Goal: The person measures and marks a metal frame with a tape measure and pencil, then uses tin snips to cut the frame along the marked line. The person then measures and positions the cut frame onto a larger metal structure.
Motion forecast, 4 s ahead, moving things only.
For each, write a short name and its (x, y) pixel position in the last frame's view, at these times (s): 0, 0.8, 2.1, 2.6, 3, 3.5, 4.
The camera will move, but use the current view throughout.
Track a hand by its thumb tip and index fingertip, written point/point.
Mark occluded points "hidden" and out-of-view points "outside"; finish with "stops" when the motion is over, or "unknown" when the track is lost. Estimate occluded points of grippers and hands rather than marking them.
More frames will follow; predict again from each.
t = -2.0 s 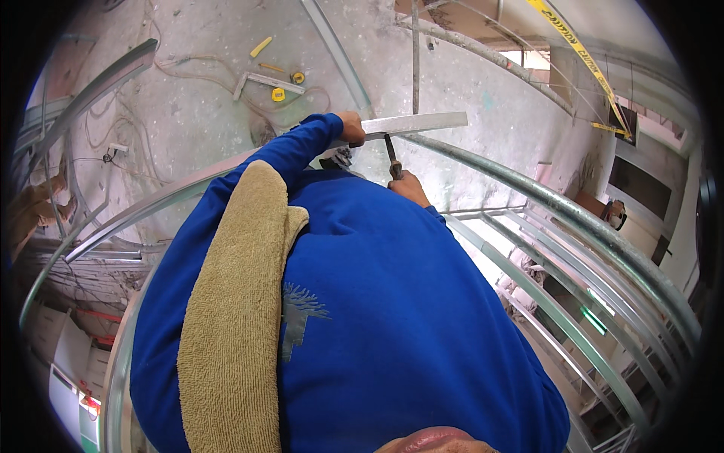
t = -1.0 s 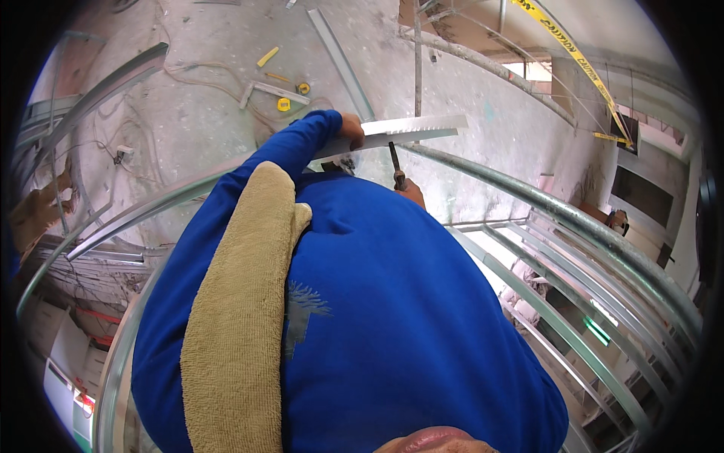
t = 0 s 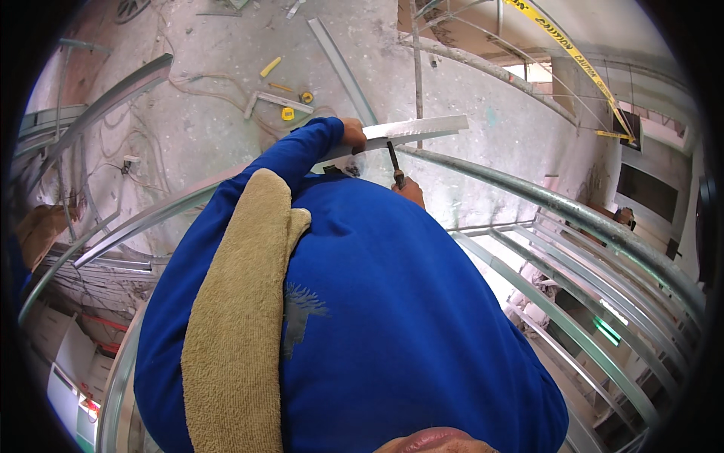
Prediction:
long metal channel: (234, 176) (234, 174) (223, 186) (231, 174) (223, 180) (230, 176) (203, 196)
tin snips: (398, 174) (404, 167) (405, 171) (411, 165) stops
right hand: (392, 186)/(399, 188) (399, 183)/(406, 182) (399, 182)/(405, 183) (402, 180)/(410, 178) stops

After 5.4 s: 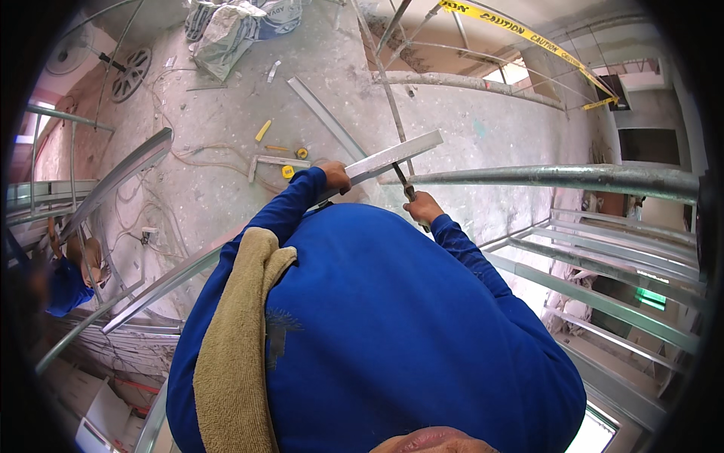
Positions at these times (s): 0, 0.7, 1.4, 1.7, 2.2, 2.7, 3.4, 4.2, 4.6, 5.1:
long metal channel: (215, 250) (229, 241) (220, 244) (220, 247) (231, 240) (249, 232) (236, 236) (235, 238) (232, 244) (237, 238)
tin snips: (408, 190) (412, 191) (414, 190) (413, 188) (414, 191) (425, 202) (411, 193) (422, 190) (421, 194) (426, 189)
right hand: (404, 206)/(412, 204) (404, 206)/(412, 206) (406, 204)/(414, 199) (407, 202)/(414, 198) (413, 205)/(418, 204) (417, 216)/(424, 211) (409, 209)/(414, 203) (421, 205)/(424, 205) stops

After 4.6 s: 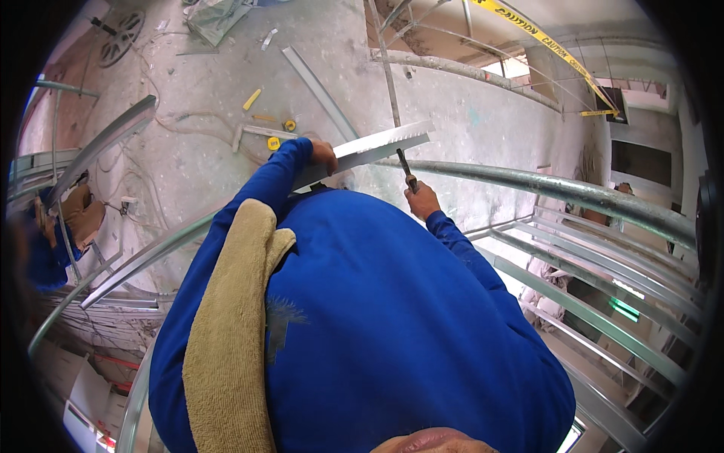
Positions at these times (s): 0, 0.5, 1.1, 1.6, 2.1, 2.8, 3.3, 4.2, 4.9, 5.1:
tin snips: (411, 180) (416, 175) (412, 178) (411, 175) (415, 173) (422, 173) (419, 172) (425, 171) stops
right hand: (405, 191)/(411, 191) (409, 189)/(414, 189) (405, 189)/(410, 186) (406, 190)/(412, 185) (414, 187)/(416, 187) (415, 187)/(420, 181) (417, 186)/(418, 187) (419, 189)/(422, 187) stops

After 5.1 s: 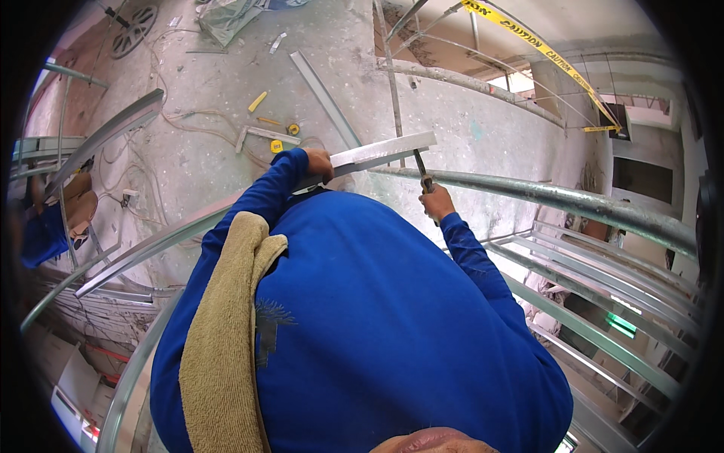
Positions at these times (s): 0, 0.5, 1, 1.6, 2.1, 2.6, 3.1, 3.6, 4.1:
long metal channel: (221, 210) (220, 209) (215, 215) (216, 214) (218, 209) (215, 209) (223, 191) (199, 186) (218, 178)
tin snips: (427, 181) (430, 182) (427, 185) (432, 183) (437, 179) (433, 180) (423, 198) (405, 190) (390, 184)
left hand: (327, 182)/(323, 174) (326, 183)/(322, 173) (326, 181)/(322, 173) (324, 180)/(320, 174) (323, 179)/(318, 172) (322, 179)/(316, 172) (329, 144)/(317, 143) (323, 117)/(307, 125) (328, 119)/(311, 123)
right hand: (419, 197)/(423, 195) (422, 196)/(427, 193) (421, 197)/(424, 196) (429, 194)/(430, 192) (430, 193)/(432, 189) (427, 193)/(429, 193) (424, 213)/(414, 203) (393, 214)/(394, 210) (387, 201)/(388, 200)

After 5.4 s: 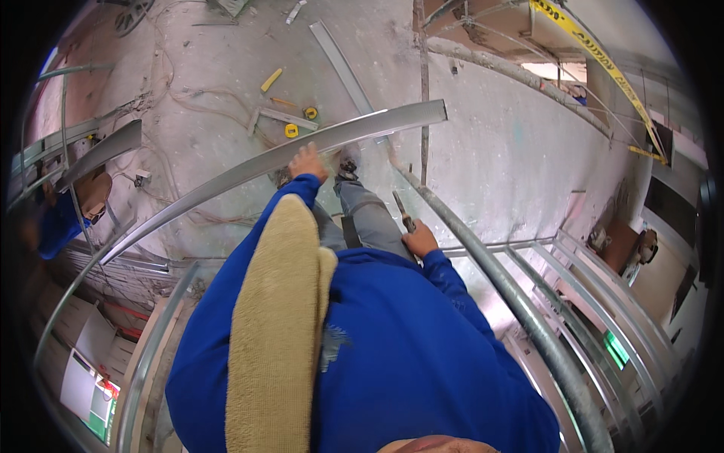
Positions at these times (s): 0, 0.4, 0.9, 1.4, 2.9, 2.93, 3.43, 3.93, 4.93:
long metal channel: (271, 160) (312, 142) stops
tin snips: (406, 219) (352, 201) (335, 170) (336, 115) (328, 105) stops
yellow tape measure: (292, 130) (292, 130) (292, 130) (292, 130) (290, 137) (290, 137) (293, 121) (330, 148) (359, 148)
left hand: (326, 170)/(311, 145) (298, 225)/(278, 219) (291, 236)/(267, 221) (276, 236)/(258, 224) (298, 141)/(281, 134) (297, 142)/(280, 134) (293, 113)/(299, 120) (328, 142)/(333, 152) (277, 102)/(276, 111)
right hand: (405, 235)/(411, 227) (354, 218)/(363, 214) (334, 177)/(341, 172) (332, 129)/(344, 123) (365, 136)/(372, 131) (364, 136)/(371, 132) (362, 164)/(369, 163) (332, 166)/(349, 153) (354, 152)/(357, 147)

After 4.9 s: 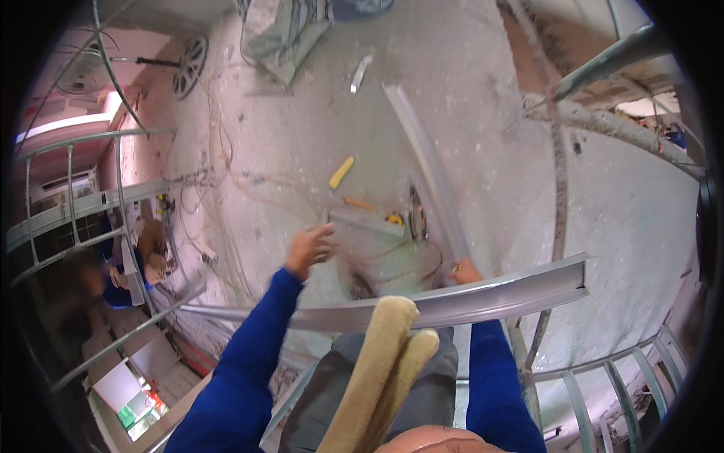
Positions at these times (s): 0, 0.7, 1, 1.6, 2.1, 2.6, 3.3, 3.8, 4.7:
yellow tape measure: (457, 270) (492, 345) (459, 387) (291, 425) (275, 436) (470, 358) outside outside outside
short metal channel: (431, 172) (351, 133) (196, 74) (310, 282) (220, 335) (69, 361) (107, 278) (112, 266) (144, 302)
left hand: (334, 230)/(336, 238) (349, 157)/(343, 154) (164, 130)/(188, 117) (260, 423)/(281, 404) (219, 425)/(224, 422) (84, 385)/(90, 373) (92, 378)/(98, 355) (105, 388)/(114, 371) (107, 375)/(118, 356)
right hand: (449, 276)/(454, 267) (499, 334)/(498, 328) (458, 380)/(468, 350) (296, 427)/(279, 372) (277, 435)/(264, 403) (427, 355)/(423, 347) outside outside outside

